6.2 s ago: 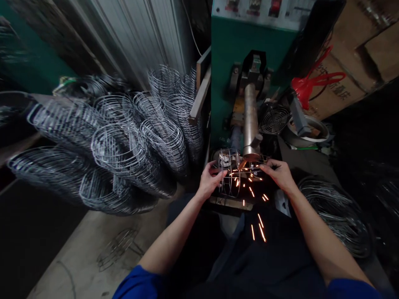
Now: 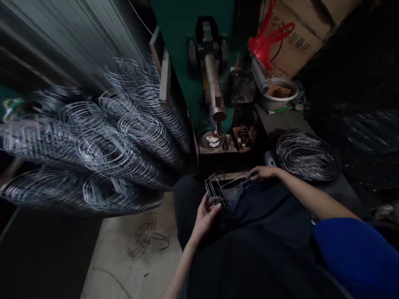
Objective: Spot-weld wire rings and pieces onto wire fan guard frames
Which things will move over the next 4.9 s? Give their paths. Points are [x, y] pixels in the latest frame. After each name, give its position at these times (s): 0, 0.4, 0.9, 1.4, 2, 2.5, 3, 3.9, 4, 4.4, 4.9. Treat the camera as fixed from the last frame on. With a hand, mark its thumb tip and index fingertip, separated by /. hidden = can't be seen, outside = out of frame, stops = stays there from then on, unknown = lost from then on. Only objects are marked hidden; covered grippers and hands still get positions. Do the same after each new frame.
wire guard frame: [221, 190] [216, 160] [217, 147] [217, 147] [218, 148] [220, 150] [219, 146] [216, 140] [216, 140] [214, 138] [224, 161]
wire ring: [234, 182] [233, 152] [228, 140] [227, 140] [227, 139] [229, 140] [229, 136] [225, 134] [225, 133] [225, 132] [237, 151]
left hand: [219, 203]/[211, 189] [210, 169]/[204, 159] [215, 162]/[204, 152] [218, 160]/[206, 151] [217, 156]/[206, 148] [217, 156]/[207, 148] [217, 154]/[208, 147] [215, 148]/[205, 141] [215, 147]/[205, 140] [215, 146]/[206, 138] [216, 166]/[220, 168]
right hand: [250, 182]/[249, 179] [257, 145]/[257, 148] [248, 131]/[251, 138] [245, 130]/[249, 138] [245, 129]/[249, 136] [247, 128]/[250, 134] [237, 134]/[242, 139] [232, 129]/[240, 133] [232, 128]/[240, 133] [231, 127]/[239, 132] [258, 144]/[254, 138]

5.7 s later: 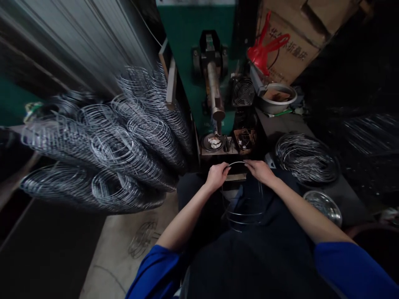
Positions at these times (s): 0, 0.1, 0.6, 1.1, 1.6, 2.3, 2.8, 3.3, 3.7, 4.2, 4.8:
wire guard frame: [243, 203] [241, 199] [231, 184] [230, 179] [231, 179] [229, 180] [241, 175] [229, 165] [218, 163] [210, 161] [205, 147]
wire ring: [242, 188] [241, 184] [230, 166] [229, 162] [229, 162] [226, 163] [247, 164] [241, 164] [231, 159] [223, 157] [217, 140]
short wire piece: hidden hidden hidden hidden hidden hidden hidden hidden [309, 176] [227, 153] [220, 141]
left hand: [229, 168]/[230, 167] [227, 163]/[228, 164] [211, 147]/[212, 150] [208, 143]/[209, 147] [207, 143]/[210, 145] [209, 144]/[211, 146] [219, 183]/[225, 180] [231, 179]/[217, 171] [224, 177]/[209, 170] [216, 174]/[202, 166] [212, 163]/[197, 157]
right hand: [246, 165]/[243, 162] [244, 161]/[241, 157] [230, 143]/[229, 144] [227, 137]/[227, 139] [226, 138]/[226, 140] [229, 139]/[235, 147] [263, 159]/[257, 157] [309, 208]/[312, 210] [305, 176]/[303, 172] [231, 155]/[225, 154] [224, 144]/[219, 144]

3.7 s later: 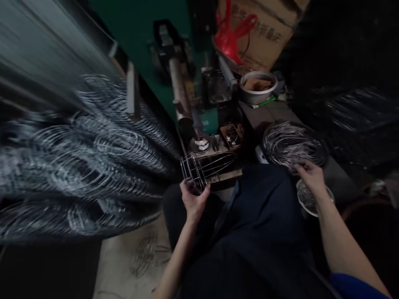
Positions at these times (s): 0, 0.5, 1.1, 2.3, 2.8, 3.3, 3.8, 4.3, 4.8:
wire guard frame: [199, 170] [189, 171] [181, 156] [176, 153] [184, 162] [172, 162] [170, 158] [172, 146] [164, 141]
wire ring: [213, 164] [202, 163] [193, 147] [192, 144] [199, 156] [192, 151] [193, 146] [198, 133] [191, 127]
short wire piece: [295, 167] [206, 159] [196, 147] hidden hidden hidden hidden hidden hidden
short wire piece: hidden hidden hidden hidden hidden hidden [203, 158] [198, 149] [194, 145]
left hand: [208, 185]/[191, 180] [198, 184]/[182, 178] [192, 173]/[175, 169] [187, 166]/[166, 158] [191, 176]/[176, 170] [184, 180]/[163, 173] [180, 178]/[155, 170] [181, 172]/[152, 163] [173, 160]/[144, 153]
right hand: [292, 168]/[290, 163] [211, 160]/[205, 160] [201, 150]/[196, 151] [237, 139]/[236, 135] unknown

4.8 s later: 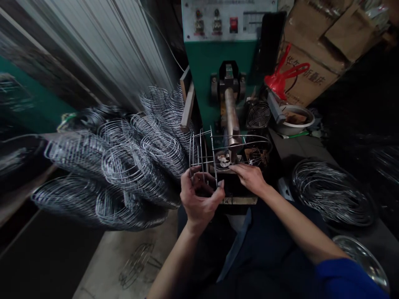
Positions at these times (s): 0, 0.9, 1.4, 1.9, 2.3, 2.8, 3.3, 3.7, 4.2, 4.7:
wire guard frame: [211, 158] [209, 156] [209, 155] [211, 158] [197, 187] [236, 215] [235, 194] [222, 182] [218, 174] [218, 171]
wire ring: [238, 151] [237, 150] [237, 150] [238, 152] [222, 172] [256, 202] [252, 187] [239, 177] [234, 170] [234, 168]
short wire piece: [231, 165] [238, 163] [238, 163] [238, 163] hidden hidden hidden hidden hidden hidden
left hand: [223, 182]/[201, 169] [219, 182]/[198, 168] [219, 181]/[197, 167] [221, 187]/[199, 174] [191, 209]/[178, 197] [206, 210]/[214, 215] [224, 198]/[228, 196] [213, 189]/[215, 186] [206, 173]/[209, 176] [205, 171]/[209, 173]
right hand: [239, 172]/[228, 168] [246, 169]/[239, 166] [248, 170]/[239, 165] [246, 169]/[240, 166] [247, 203]/[241, 200] [258, 226]/[249, 222] [236, 221]/[238, 223] [223, 211]/[224, 212] [214, 200]/[218, 202] [214, 196]/[218, 198]

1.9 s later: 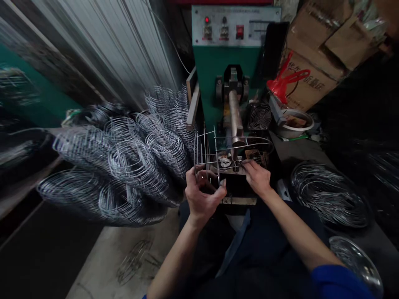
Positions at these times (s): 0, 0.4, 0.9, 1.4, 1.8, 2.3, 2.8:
wire guard frame: [215, 154] [202, 181] [236, 210] [236, 190] [224, 179] [221, 171] [220, 168]
wire ring: [241, 149] [226, 167] [256, 198] [252, 184] [240, 174] [236, 167] [236, 166]
left hand: [224, 180]/[204, 168] [196, 200]/[183, 189] [209, 203]/[215, 209] [226, 193]/[229, 192] [215, 184]/[217, 182] [209, 169]/[212, 173] [208, 167]/[212, 170]
right hand: [247, 167]/[241, 164] [247, 199]/[242, 196] [257, 223]/[248, 219] [237, 216]/[238, 219] [224, 207]/[225, 208] [216, 195]/[219, 198] [215, 192]/[219, 195]

